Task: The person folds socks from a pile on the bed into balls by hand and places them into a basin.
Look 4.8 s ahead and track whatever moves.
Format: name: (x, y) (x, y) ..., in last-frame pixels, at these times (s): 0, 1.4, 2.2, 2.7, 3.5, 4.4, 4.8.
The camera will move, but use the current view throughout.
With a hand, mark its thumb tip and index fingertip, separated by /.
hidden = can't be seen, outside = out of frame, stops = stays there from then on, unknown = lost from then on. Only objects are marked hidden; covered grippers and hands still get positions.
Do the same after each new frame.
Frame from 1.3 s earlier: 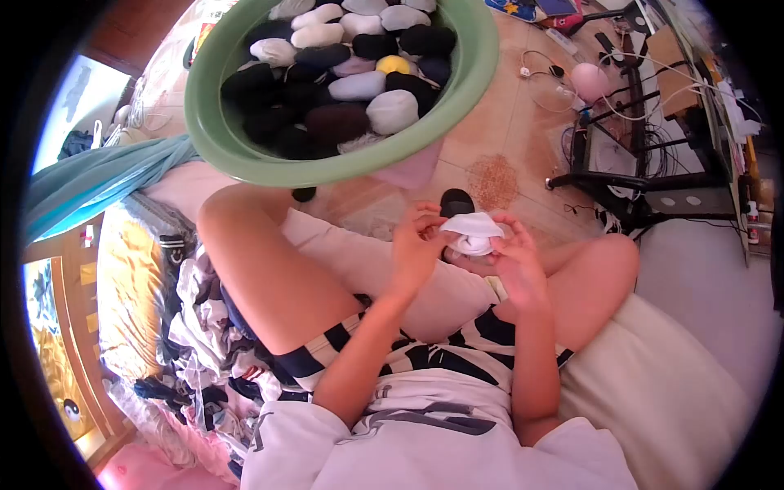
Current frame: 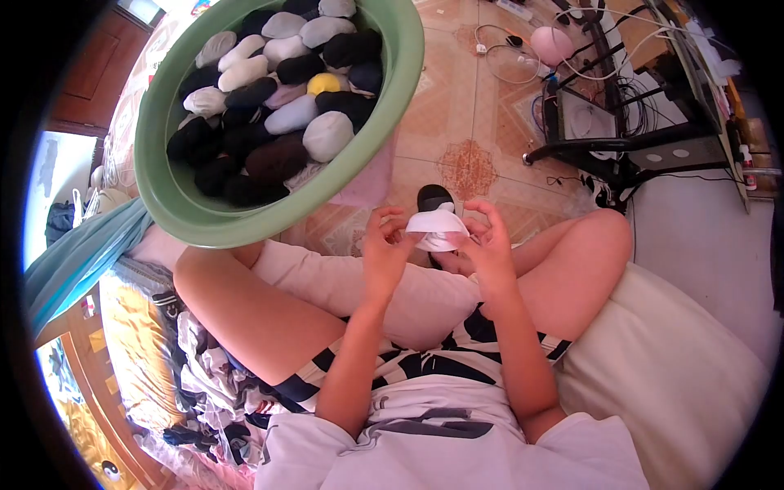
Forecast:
left hand: (417, 234)/(402, 212) (416, 231)/(399, 211) (410, 225)/(418, 218) (428, 237)/(414, 220) (414, 232)/(405, 205) (422, 236)/(404, 217) (417, 226)/(396, 202)
right hand: (449, 235)/(463, 207) (449, 232)/(471, 204) (452, 239)/(466, 210) (457, 232)/(475, 201) (470, 227)/(469, 212) (463, 225)/(488, 198) (468, 227)/(469, 204)

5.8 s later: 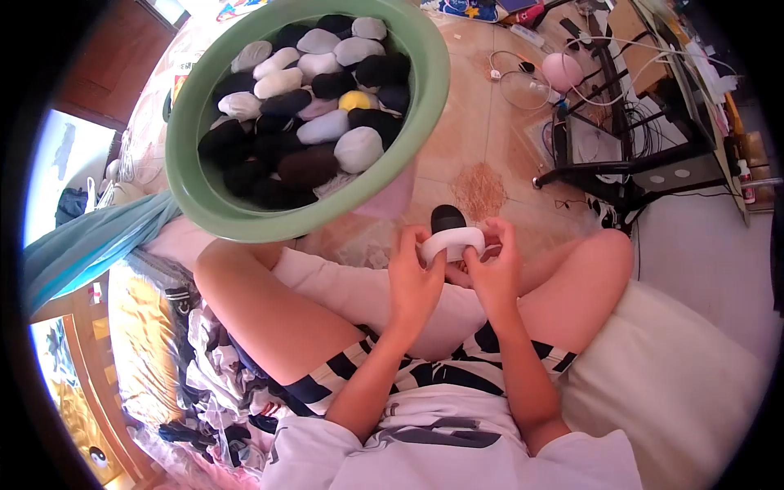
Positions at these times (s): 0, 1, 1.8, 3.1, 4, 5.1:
white sock ball: (452, 243) (456, 244) (446, 249) (227, 161) stops
loose white sock: hidden hidden hidden (198, 271) (353, 194) (310, 358)
left hand: (438, 249)/(426, 234) (449, 265)/(440, 224) (442, 261)/(425, 247) (438, 304)/(431, 285) (293, 280)/(291, 266) (289, 384)/(280, 373)
right hand: (468, 247)/(488, 222) (485, 242)/(474, 225) (463, 258)/(465, 226) (184, 222)/(174, 210) (363, 216)/(360, 202) (372, 395)/(340, 351)

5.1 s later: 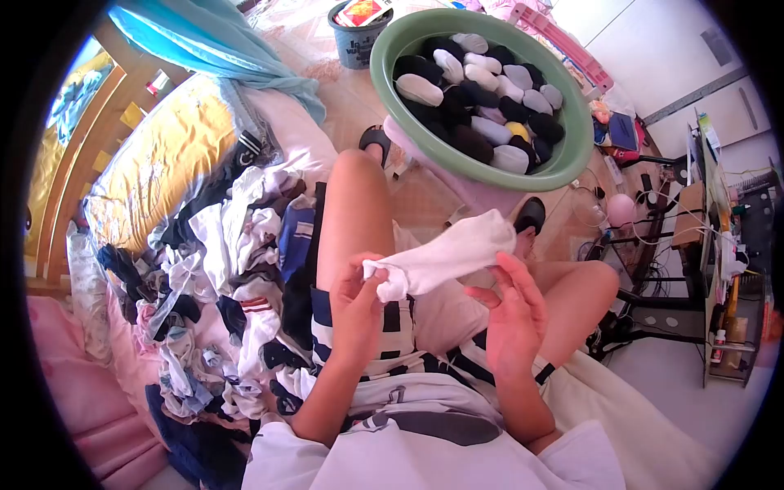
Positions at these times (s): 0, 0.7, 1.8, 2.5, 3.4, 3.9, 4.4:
loose white sock: (443, 255) (416, 299) (437, 263) (463, 256) (455, 273) (464, 257) (391, 273)
left hand: (382, 272)/(378, 257) (387, 283)/(390, 270) (458, 245)/(432, 221) (449, 247)/(446, 254) (449, 234)/(450, 249) (445, 249)/(444, 251) (351, 248)/(364, 253)
right hand: (513, 294)/(510, 251) (439, 293)/(432, 284) (455, 292)/(463, 278) (476, 268)/(479, 266) (489, 266)/(478, 262) (491, 263)/(480, 263) (516, 443)/(536, 468)

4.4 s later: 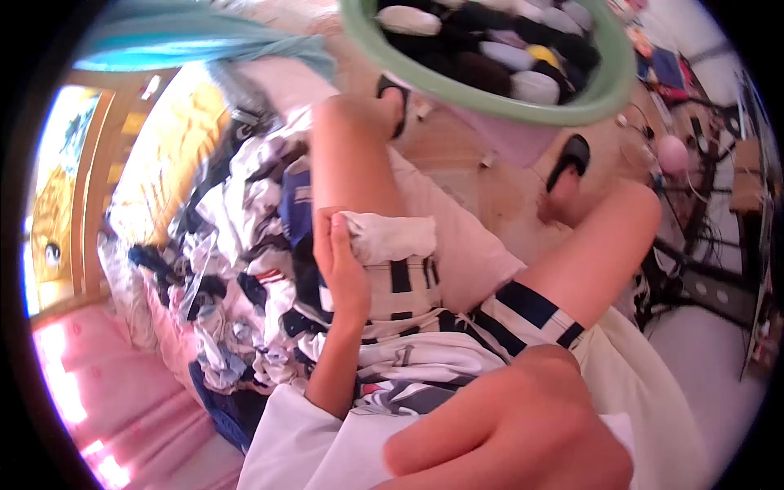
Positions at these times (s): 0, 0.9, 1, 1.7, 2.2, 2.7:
loose white sock: (390, 238) (288, 298) (260, 305) (275, 319) stops
light grey sock: (240, 329) (240, 329) (240, 329) (241, 324) (217, 323) (272, 310)
left hand: (334, 215)/(352, 219) (230, 304)/(239, 302) (215, 316)/(224, 315) (238, 329)/(230, 322) (223, 333)/(204, 317) (244, 291)/(247, 278)
right hand: outside (289, 302)/(290, 287) (259, 304)/(253, 290) (248, 306)/(251, 304) (220, 336)/(216, 315) (285, 297)/(280, 305)

